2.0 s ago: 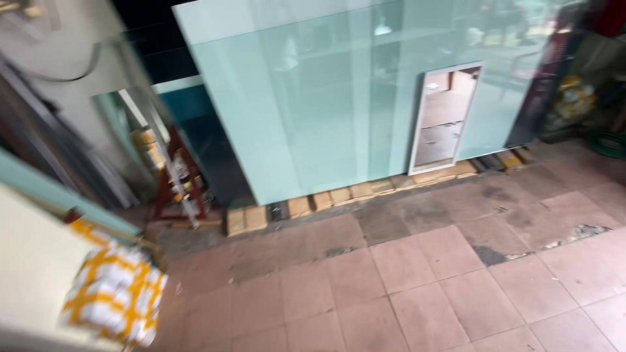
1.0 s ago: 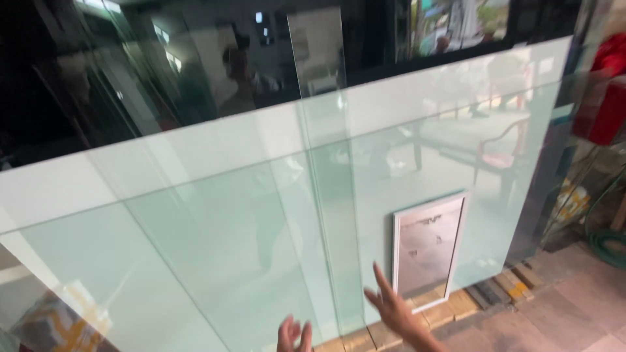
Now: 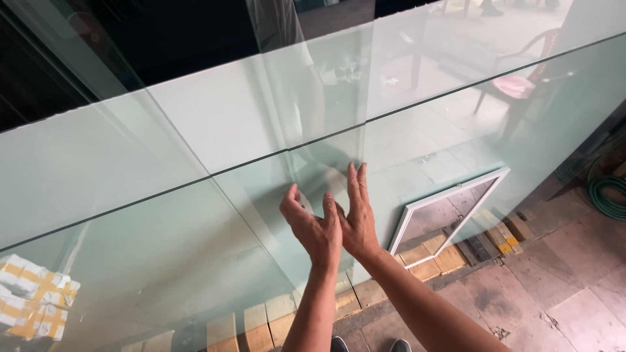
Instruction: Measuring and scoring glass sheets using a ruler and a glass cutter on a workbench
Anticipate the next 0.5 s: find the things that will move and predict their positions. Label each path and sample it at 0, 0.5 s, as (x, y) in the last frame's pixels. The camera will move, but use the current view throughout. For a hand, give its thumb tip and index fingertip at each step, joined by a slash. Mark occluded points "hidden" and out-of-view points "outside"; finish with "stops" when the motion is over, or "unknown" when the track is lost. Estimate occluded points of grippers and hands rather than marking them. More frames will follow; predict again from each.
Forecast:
long clear glass strip: (328, 137) (308, 146)
left hand: (329, 195)/(295, 184) (321, 194)/(303, 202)
right hand: (332, 202)/(350, 165) (338, 210)/(374, 170)

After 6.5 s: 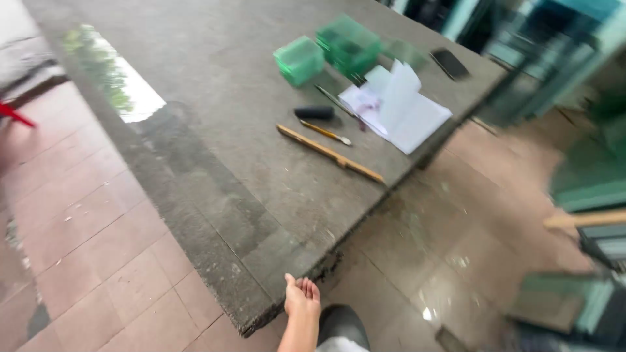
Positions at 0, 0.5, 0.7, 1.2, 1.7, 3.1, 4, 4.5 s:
long clear glass strip: (186, 171) (181, 159) (181, 159) (194, 173) (223, 189) (214, 192) stops
notched wooden ruler: (331, 154) (331, 154) (331, 154) (331, 154) (331, 154) outside outside (367, 335)
yellow glass cutter: (325, 132) (325, 132) (325, 132) (315, 134) (326, 148) (336, 302) (298, 304) (324, 228)

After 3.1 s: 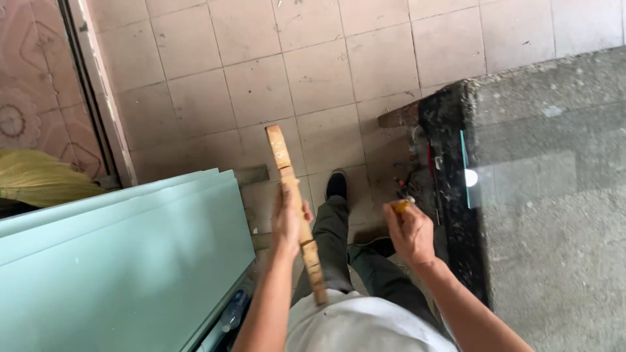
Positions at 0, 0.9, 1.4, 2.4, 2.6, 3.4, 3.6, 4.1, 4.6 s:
notched wooden ruler: (296, 215) (303, 219) (367, 231) (380, 177) (376, 157) (378, 147) (377, 147) (378, 145) (379, 155)
yellow glass cutter: (401, 205) (411, 153) (607, 315) outside outside (574, 151) (566, 148) (560, 149) (559, 165)
left hand: (287, 184)/(301, 186) (300, 183)/(314, 189) (386, 196)/(404, 186) (441, 159)/(421, 170) (450, 146)/(425, 150) (465, 132)/(432, 136) (465, 132)/(432, 136) (465, 133)/(432, 138) (468, 150)/(439, 154)
right hand: (387, 206)/(390, 209) (406, 152)/(414, 142) (602, 309)/(599, 295) (602, 294)/(600, 294) (603, 226)/(600, 226) (552, 132)/(555, 137) (546, 132)/(551, 139) (544, 135)/(546, 139) (543, 153)/(548, 158)

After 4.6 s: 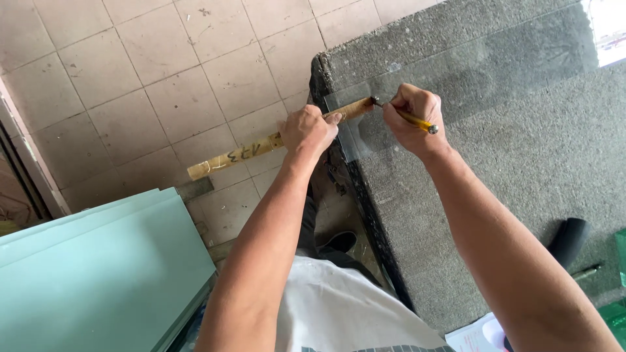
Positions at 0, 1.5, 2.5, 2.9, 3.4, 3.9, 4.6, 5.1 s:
notched wooden ruler: (281, 139) (333, 184) (257, 140) (273, 132) (274, 132) (275, 136) (297, 198) (309, 167)
yellow glass cutter: (406, 115) (504, 319) (470, 231) (417, 134) (396, 106) (398, 111) (416, 179) (446, 307)
small clear glass rectangle: hidden (354, 201) (445, 250) stops
left hand: (338, 117)/(321, 126) (355, 184)/(355, 187) (307, 115)/(293, 128) (322, 108)/(310, 117) (326, 108)/(309, 116) (329, 115)/(314, 122) (353, 175)/(332, 179) (332, 131)/(328, 139)
right hand: (392, 108)/(396, 111) (482, 290)/(482, 298) (447, 211)/(449, 218) (398, 125)/(404, 124) (382, 98)/(386, 99) (385, 104)/(389, 106) (403, 174)/(409, 175) (423, 283)/(430, 294)

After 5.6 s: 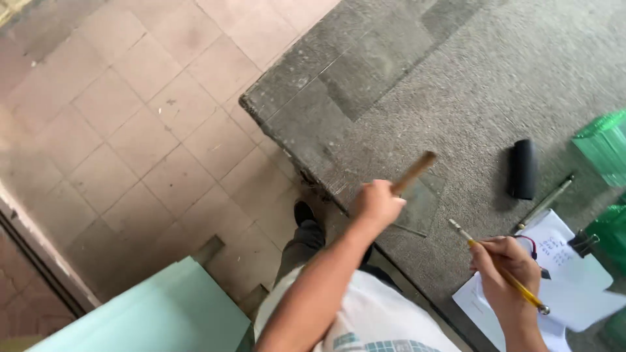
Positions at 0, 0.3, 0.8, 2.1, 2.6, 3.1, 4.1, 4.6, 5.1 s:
long clear glass strip: (391, 54) (391, 54) (393, 56) (387, 53) (387, 53) (387, 53) (387, 53) (384, 50) (368, 51)
notched wooden ruler: (367, 210) (368, 201) (227, 179) (230, 172) (255, 200) (280, 183) (360, 211) (232, 172) (235, 169)
yellow glass cutter: (499, 267) (493, 262) (378, 164) (316, 114) (346, 149) (388, 204) (492, 267) (367, 147) (320, 110)
small clear glass rectangle: (389, 191) (412, 216) stops
small clear glass rectangle: hidden hidden hidden hidden hidden (295, 147) (413, 221) stops
left hand: (401, 203)/(391, 197) (414, 169)/(383, 176) (260, 141)/(254, 153) (264, 135)/(258, 147) (292, 161)/(285, 175) (283, 147)/(280, 156) (411, 184)/(378, 187) (269, 135)/(261, 149) (270, 134)/(264, 146)
right hand: (473, 247)/(475, 252) (472, 241)/(475, 247) (359, 158)/(363, 156) (303, 112)/(306, 113) (330, 147)/(336, 145) (368, 199)/(373, 201) (470, 245)/(473, 251) (349, 144)/(353, 142) (305, 110)/(308, 110)

